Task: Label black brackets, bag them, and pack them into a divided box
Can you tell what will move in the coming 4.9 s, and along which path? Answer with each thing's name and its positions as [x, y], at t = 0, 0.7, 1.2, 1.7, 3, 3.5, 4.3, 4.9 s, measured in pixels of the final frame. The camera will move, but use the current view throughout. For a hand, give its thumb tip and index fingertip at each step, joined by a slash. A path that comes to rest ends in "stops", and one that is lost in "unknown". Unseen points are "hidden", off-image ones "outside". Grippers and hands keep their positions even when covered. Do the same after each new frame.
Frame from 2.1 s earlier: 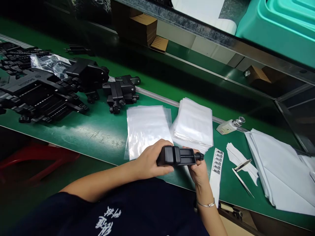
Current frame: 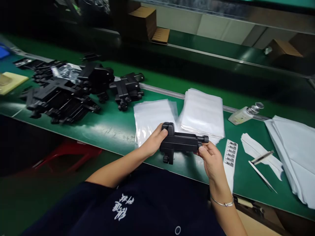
black plastic bracket: [180, 142] [176, 139] [175, 139] [176, 140] [187, 154] [186, 149] [164, 143] [162, 138]
left hand: [167, 128]/[170, 126] [161, 125]/[167, 123] [161, 126]/[166, 123] [161, 125]/[167, 125] [185, 129]/[188, 131] [171, 156]/[175, 128] [164, 124]/[172, 131] [170, 131]/[167, 120]
right hand: [199, 147]/[197, 146] [193, 143]/[192, 140] [191, 143]/[190, 138] [194, 142]/[191, 138] [198, 149]/[184, 141] [207, 158]/[202, 139] [161, 152]/[166, 141] [231, 163]/[230, 166]

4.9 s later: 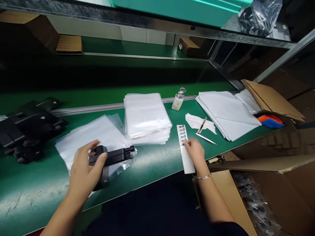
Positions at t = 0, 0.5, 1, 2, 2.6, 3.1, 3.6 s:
white strip of labels: [186, 149] [185, 148] [183, 156] [176, 146] stops
small barcode label: hidden hidden [195, 141] [142, 149] [117, 163] stops
left hand: [106, 151]/[100, 140] [177, 161]/[183, 154] [182, 144]/[182, 140] [99, 162]/[105, 150] [106, 163]/[111, 151] stops
right hand: [185, 142]/[186, 145] [186, 136]/[187, 139] [192, 140]/[189, 137] [145, 145]/[148, 149] [118, 157]/[122, 161] stops

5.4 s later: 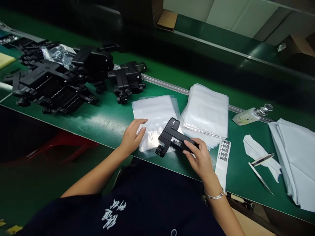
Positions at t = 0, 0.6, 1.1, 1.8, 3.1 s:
black plastic bracket: [175, 137] [211, 147] [216, 153] [204, 151] hidden
small barcode label: [176, 142] [211, 155] [216, 160] hidden hidden
clear plastic bag: [155, 123] [166, 146] [164, 142] [161, 136] [166, 156]
left hand: [148, 130]/[154, 123] [177, 168]/[188, 157] unknown
right hand: [185, 149]/[184, 138] [218, 167]/[218, 160] [223, 173]/[227, 167] [221, 161]/[214, 150] unknown

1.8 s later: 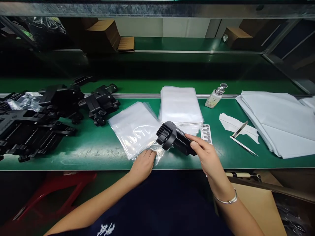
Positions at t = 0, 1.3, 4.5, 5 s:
black plastic bracket: [20, 127] [20, 127] [20, 127] [4, 133]
clear plastic bag: [145, 141] [150, 156] hidden hidden
left hand: [149, 160]/[156, 157] [147, 149]/[147, 152] [154, 146]/[159, 139] [12, 125]/outside

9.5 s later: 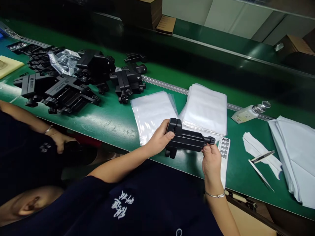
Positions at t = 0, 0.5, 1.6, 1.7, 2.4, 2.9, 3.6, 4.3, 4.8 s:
black plastic bracket: [186, 139] hidden [191, 145] [186, 143] [170, 142] [170, 137] [175, 139] stops
white strip of labels: [224, 159] [224, 159] [224, 159] [224, 159] [224, 159] [224, 159] [223, 166] [220, 164] [222, 177]
small barcode label: hidden hidden hidden hidden hidden hidden hidden [220, 152] [242, 162]
right hand: [203, 145]/[200, 141] [183, 160]/[180, 148] [209, 157]/[209, 137] [208, 152]/[202, 138] [172, 150]/[179, 141] [231, 152]/[230, 153] [228, 151]/[226, 155] [224, 150]/[225, 155] [248, 162]/[239, 162]

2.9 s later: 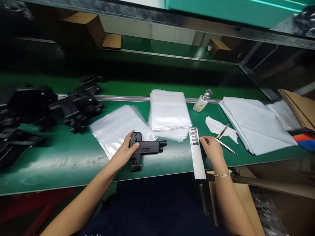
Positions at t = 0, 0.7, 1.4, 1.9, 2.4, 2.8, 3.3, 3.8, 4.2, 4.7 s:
white strip of labels: [197, 153] [189, 153] [190, 152] [194, 163] [195, 158] [199, 144] stops
small barcode label: hidden hidden [192, 141] [207, 143] [214, 133] [204, 126] [148, 147] stops
left hand: [139, 141]/[136, 131] [188, 147]/[191, 143] [186, 153]/[190, 147] [200, 145]/[200, 142] [195, 158]/[194, 142] [137, 141]/[138, 132] [140, 148]/[144, 137] [140, 148]/[145, 137] [140, 148]/[144, 137] [140, 155]/[147, 150]
right hand: [198, 138]/[199, 139] [198, 138]/[198, 142] [194, 138]/[196, 142] [210, 141]/[206, 144] [209, 147]/[211, 138] [196, 136]/[199, 130] [150, 142]/[152, 147] stops

